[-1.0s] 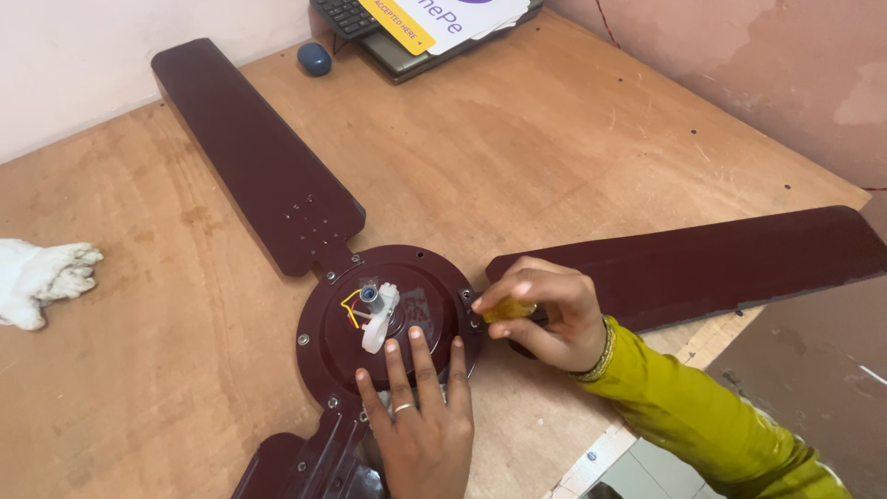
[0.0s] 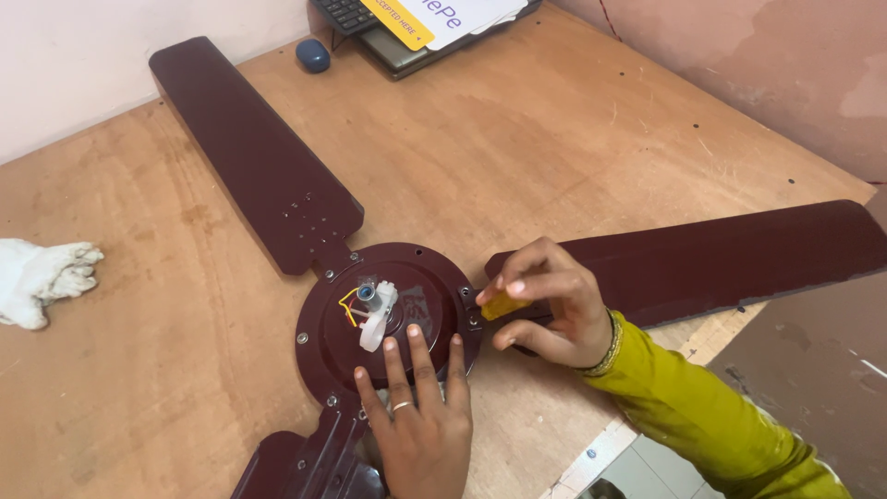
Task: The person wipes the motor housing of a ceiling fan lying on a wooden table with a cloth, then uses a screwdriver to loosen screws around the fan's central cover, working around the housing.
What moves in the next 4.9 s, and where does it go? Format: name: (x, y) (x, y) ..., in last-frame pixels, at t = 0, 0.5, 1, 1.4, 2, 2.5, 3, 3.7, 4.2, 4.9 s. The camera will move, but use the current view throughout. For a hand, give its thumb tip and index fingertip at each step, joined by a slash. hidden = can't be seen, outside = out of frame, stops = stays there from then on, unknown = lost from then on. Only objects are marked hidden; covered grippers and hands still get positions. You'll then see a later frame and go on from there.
yellow-handled screwdriver: (502, 305) (491, 307) (511, 284) (514, 284) (494, 301) (505, 300) (504, 300) (515, 291) (513, 303) (499, 309)
right hand: (499, 342)/(515, 290) (505, 314)/(502, 297) (500, 296)/(527, 254) (504, 297)/(530, 254) (496, 310)/(501, 278) (518, 330)/(523, 296) (510, 324)/(525, 288) (506, 305)/(545, 262) (491, 326)/(542, 283) (508, 312)/(517, 297)

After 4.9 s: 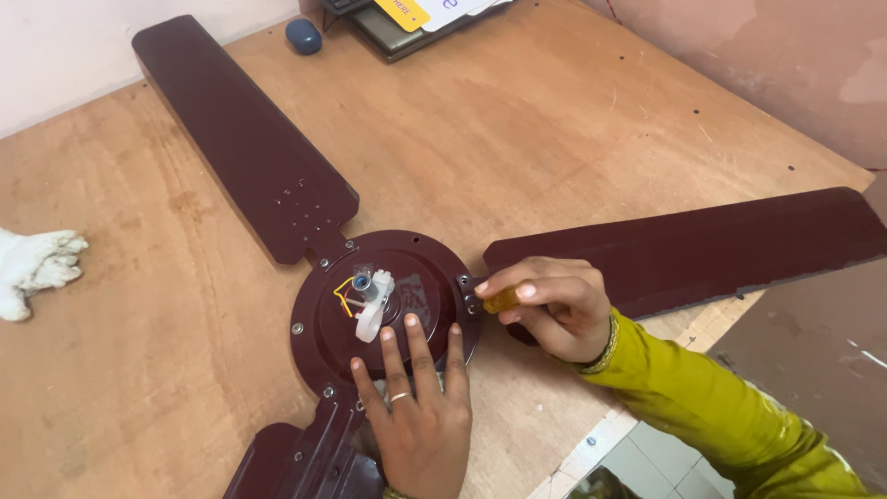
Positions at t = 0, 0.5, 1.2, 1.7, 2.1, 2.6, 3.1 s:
yellow-handled screwdriver: (500, 299) (521, 274) (514, 296) (505, 298) (509, 292) stops
right hand: (509, 303)/(519, 287) (513, 287)/(550, 245) (493, 316)/(540, 278) (503, 305)/(523, 279) (522, 302)/(537, 264) (503, 304)/(528, 281) (503, 305)/(537, 279)

